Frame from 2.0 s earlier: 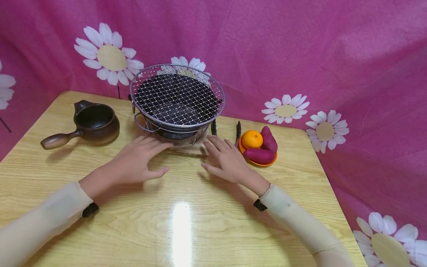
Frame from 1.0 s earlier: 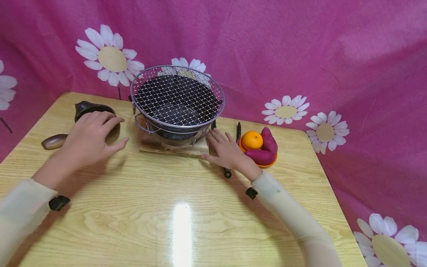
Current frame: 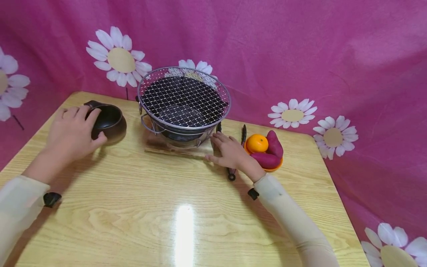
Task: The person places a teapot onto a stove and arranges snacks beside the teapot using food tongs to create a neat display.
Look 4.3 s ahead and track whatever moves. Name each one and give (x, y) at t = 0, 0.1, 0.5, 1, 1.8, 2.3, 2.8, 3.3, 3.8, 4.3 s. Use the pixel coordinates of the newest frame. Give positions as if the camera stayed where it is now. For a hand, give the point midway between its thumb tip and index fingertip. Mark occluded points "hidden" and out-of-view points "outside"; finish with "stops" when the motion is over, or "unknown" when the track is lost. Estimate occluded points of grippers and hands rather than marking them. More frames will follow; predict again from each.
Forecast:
dark brown clay teapot with side handle: (105, 124) (105, 124) (105, 124) (105, 124) (105, 124) (107, 124) (108, 124) (112, 122) (113, 116) (110, 111)
left hand: (109, 123) (106, 123) (96, 125) (90, 134) (91, 134) (93, 134) (94, 134) (96, 132) (95, 129) (90, 125)

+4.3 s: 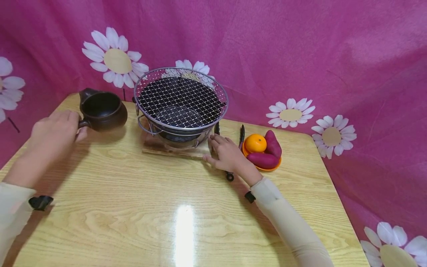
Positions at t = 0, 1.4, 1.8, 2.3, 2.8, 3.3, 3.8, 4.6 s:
dark brown clay teapot with side handle: (101, 113) (91, 98) (91, 90) (95, 80) (97, 73) (102, 66) (113, 62) (138, 58)
left hand: (86, 127) (74, 115) (74, 108) (77, 95) (77, 90) (79, 81) (90, 76) (111, 68)

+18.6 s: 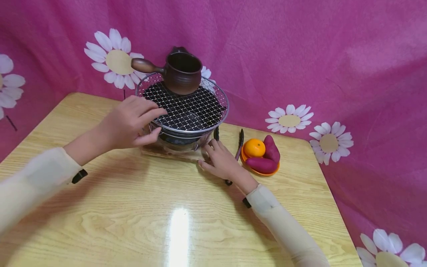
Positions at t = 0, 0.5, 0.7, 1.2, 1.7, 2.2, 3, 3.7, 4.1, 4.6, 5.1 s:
black-tipped metal food tongs: (230, 154) (230, 154) (230, 154) (230, 154) (230, 154) (230, 154) (228, 152) (228, 151) (230, 147) (239, 139) (241, 136)
left hand: (168, 120) (170, 141) (168, 147) (165, 154) (161, 150) (162, 148) stops
right hand: (205, 155) (206, 155) (206, 154) (219, 150) (227, 156) (226, 156) (227, 155) (226, 155) (230, 152) (244, 141) (244, 138)

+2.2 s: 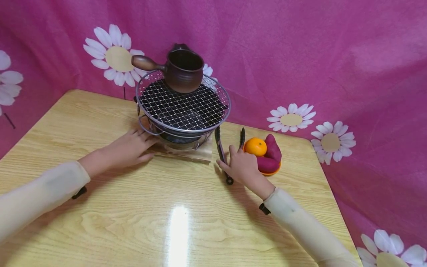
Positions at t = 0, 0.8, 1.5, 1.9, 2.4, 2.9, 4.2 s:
black-tipped metal food tongs: (229, 153) (229, 151) (229, 150) (232, 146) (240, 138) (243, 135) (248, 137)
right hand: (227, 156) (228, 154) (227, 154) (231, 151) (246, 140) (245, 138) (253, 142)

